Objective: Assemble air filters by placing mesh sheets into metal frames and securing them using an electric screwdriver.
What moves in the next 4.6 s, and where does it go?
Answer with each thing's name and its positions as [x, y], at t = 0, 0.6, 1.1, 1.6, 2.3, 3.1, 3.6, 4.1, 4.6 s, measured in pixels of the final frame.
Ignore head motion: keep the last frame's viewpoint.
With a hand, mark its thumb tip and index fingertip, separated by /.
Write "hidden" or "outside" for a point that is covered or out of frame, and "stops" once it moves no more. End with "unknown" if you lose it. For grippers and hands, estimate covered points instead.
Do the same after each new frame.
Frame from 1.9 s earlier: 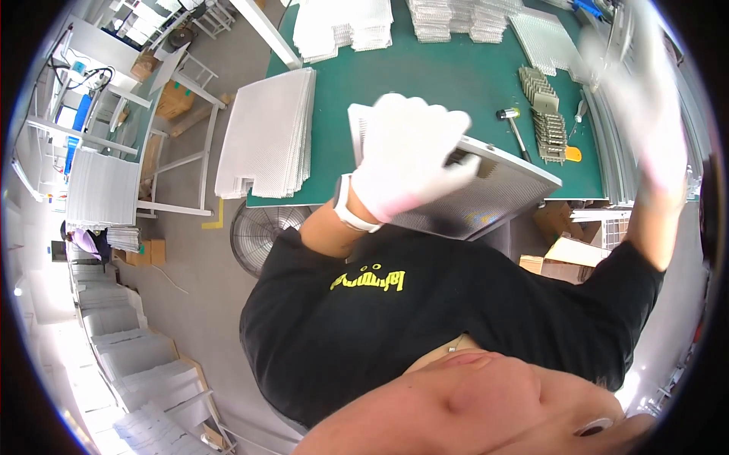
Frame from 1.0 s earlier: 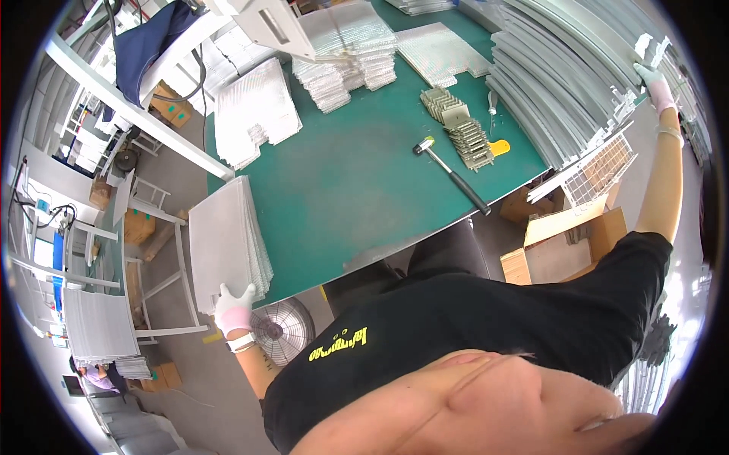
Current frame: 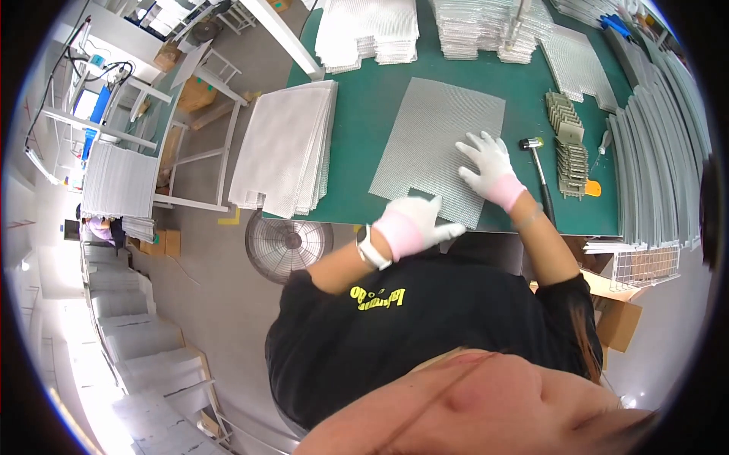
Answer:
notched mesh sheet: [368, 23] [370, 19] [348, 11] [411, 108] [440, 144] [440, 145] [446, 137] stops
notched mesh sheet: hidden hidden hidden hidden hidden hidden [478, 10] [478, 10] [495, 5]
left hand: [454, 222]/[427, 204] [338, 30]/[322, 27] [297, 31]/[296, 18] [357, 163]/[355, 144] [408, 185]/[384, 159] [407, 186]/[381, 161] [411, 173]/[397, 137] [402, 162]/[385, 126] [422, 168]/[409, 132]
right hand: [468, 168]/[465, 142] [467, 166]/[455, 144] [463, 162]/[451, 139] [494, 150]/[486, 130] [487, 183]/[503, 150] [485, 182]/[495, 159] [533, 15]/[548, 18] [536, 2]/[539, 3] outside

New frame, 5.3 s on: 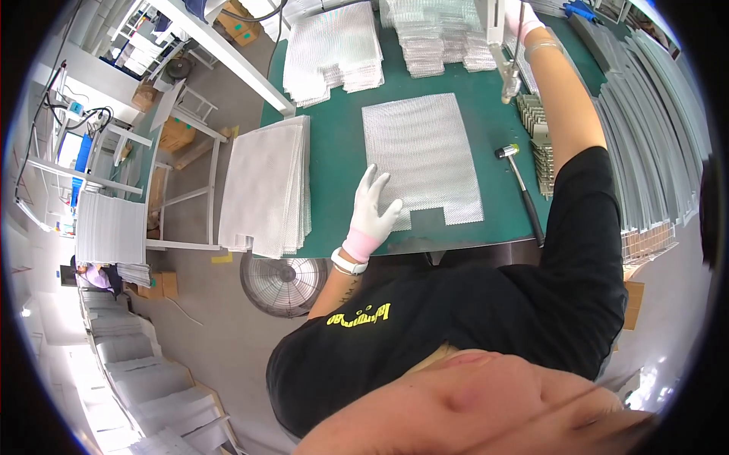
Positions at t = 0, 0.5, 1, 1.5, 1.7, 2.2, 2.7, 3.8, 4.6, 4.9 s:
notched mesh sheet: [442, 23] [435, 31] [414, 146] [417, 161] [416, 161] [416, 163] [407, 166] stops
left hand: [398, 202]/[384, 174] [390, 198]/[382, 174] [391, 194]/[355, 169] [394, 192]/[363, 168] [395, 192]/[363, 168] [393, 189]/[360, 165] [400, 201]/[394, 175] [323, 131]/[318, 104] [317, 63]/[306, 68] [301, 66]/[291, 70]
right hand: outside [517, 21]/[503, 7] [471, 195]/[475, 167] [465, 192]/[470, 168] [464, 193]/[470, 168] [466, 195]/[471, 170] [369, 72]/[365, 52] [364, 49]/[368, 43] [351, 63]/[370, 56] [340, 61]/[356, 57]

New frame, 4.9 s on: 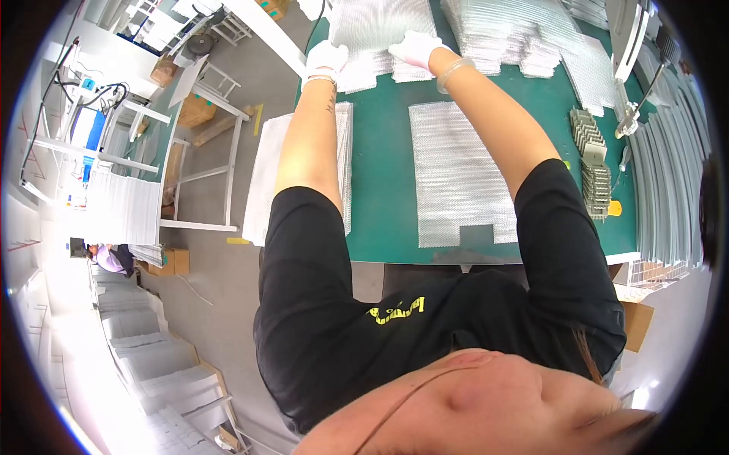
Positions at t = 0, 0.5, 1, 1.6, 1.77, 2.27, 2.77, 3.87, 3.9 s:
notched mesh sheet: [380, 27] [377, 30] [378, 23] [381, 33] [390, 54] [469, 169] [472, 175] [470, 169] [470, 169]
left hand: [346, 48]/[334, 50] [344, 45]/[335, 47] [330, 42]/[320, 30] [323, 44]/[323, 41] [316, 69]/[314, 58] [439, 216]/[422, 184] [440, 211]/[424, 182] [420, 216]/[398, 183] [423, 216]/[403, 183]
right hand: [392, 47]/[407, 45] [404, 37]/[415, 28] [414, 34]/[426, 26] [435, 7]/outside [465, 51]/outside [518, 214]/[530, 183] [510, 213]/[522, 185] [563, 81]/[576, 83] [575, 87]/[586, 88]

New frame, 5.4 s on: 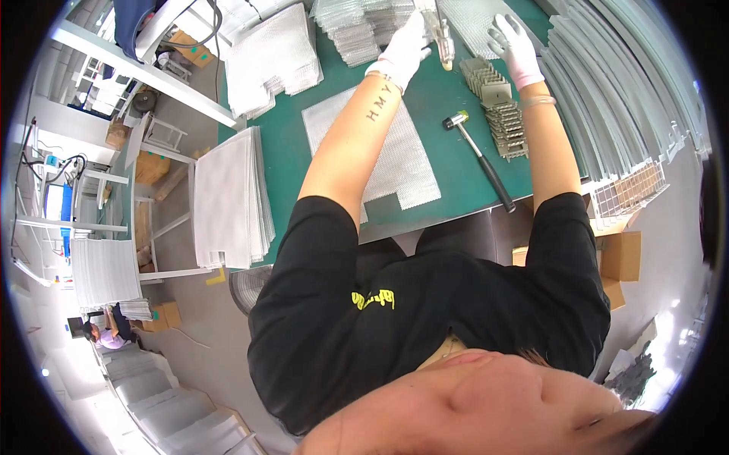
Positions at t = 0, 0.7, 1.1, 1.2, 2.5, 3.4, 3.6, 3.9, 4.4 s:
notched mesh sheet: [476, 23] [466, 16] [457, 72] [438, 97] [353, 154] [367, 182] [367, 182] [365, 184] [369, 188]
olive plastic latch: hidden hidden hidden hidden hidden [498, 102] [449, 190] [416, 289] [405, 243]
left hand: [419, 10]/[427, 26] [430, 14]/[455, 29] [413, 96]/[419, 82] [390, 126]/[392, 108] [358, 195]/[327, 170] [398, 281]/[397, 262] [378, 259]/[389, 252] [373, 240]/[387, 242] [376, 242]/[387, 240]
right hand: [504, 20]/[509, 18] [502, 1]/outside [429, 158]/[408, 120] [435, 181]/[413, 148] [419, 175]/[424, 147] [497, 98]/[496, 93] [457, 192]/[450, 180] [420, 289]/[406, 275] [412, 238]/[400, 237]

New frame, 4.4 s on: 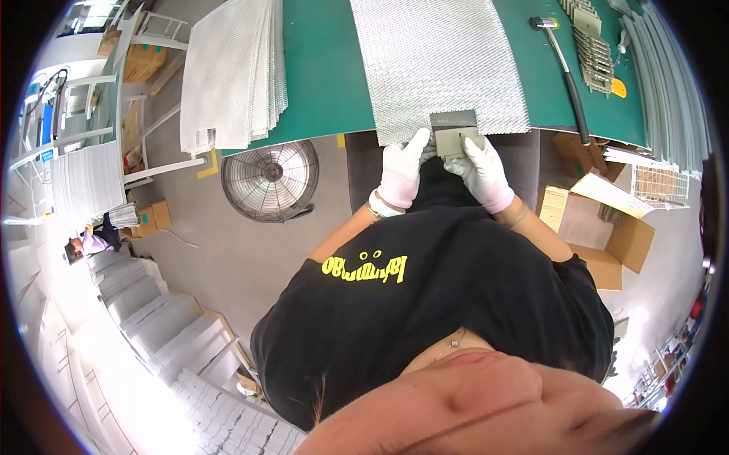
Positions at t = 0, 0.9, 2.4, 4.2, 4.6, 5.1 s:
notched mesh sheet: [440, 59] [434, 61] [458, 87] [457, 26] stops
olive plastic latch: [457, 142] [451, 147] [503, 159] [448, 81] stops
bendable metal frame strip: hidden hidden hidden [550, 160] [488, 201] [520, 197]
left hand: [421, 131]/[434, 133] [432, 138]/[445, 145] [492, 139]/[501, 101] [529, 161]/[542, 139] [278, 137]/[329, 141] [425, 163]/[407, 134]
right hand: [468, 137]/[450, 134] [481, 130]/[470, 134] [502, 141]/[491, 139] [508, 198]/[465, 190] [676, 228]/[674, 216] [536, 37]/[523, 39]

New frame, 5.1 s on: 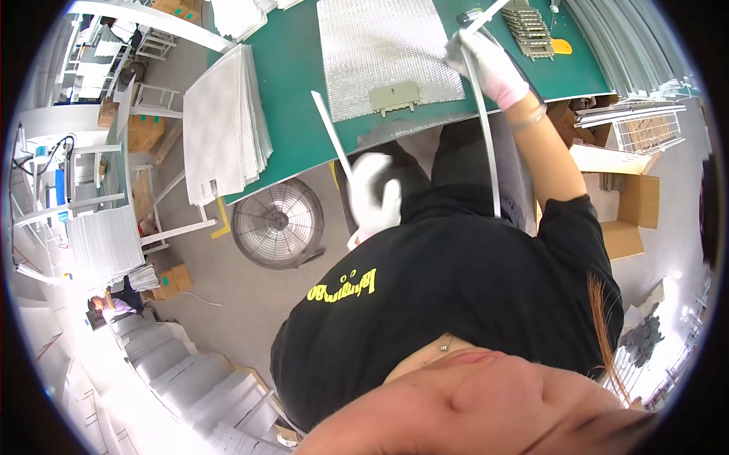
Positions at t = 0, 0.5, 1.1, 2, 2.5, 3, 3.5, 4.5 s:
notched mesh sheet: [387, 48] [381, 44] [370, 32] [363, 26] [306, 0] outside outside outside
olive plastic latch: [394, 98] [383, 83] [380, 71] [388, 72] [369, 97] [317, 81] outside outside
bendable metal frame strip: [492, 182] [488, 191] [490, 189] [491, 157] [488, 173] [404, 161] [392, 104] [377, 85]
left hand: [396, 177]/[373, 156] [436, 70]/[450, 67] [435, 49]/[446, 48] [319, 100]/[314, 82] [290, 139]/[267, 112] [231, 151]/[200, 127] [219, 45]/[192, 24] [242, 43]/[222, 35]
right hand: [462, 32]/[452, 38] [471, 112]/[467, 85] [464, 98]/[461, 75] [450, 49]/[445, 47] [456, 59]/[444, 49] [440, 27]/outside outside outside

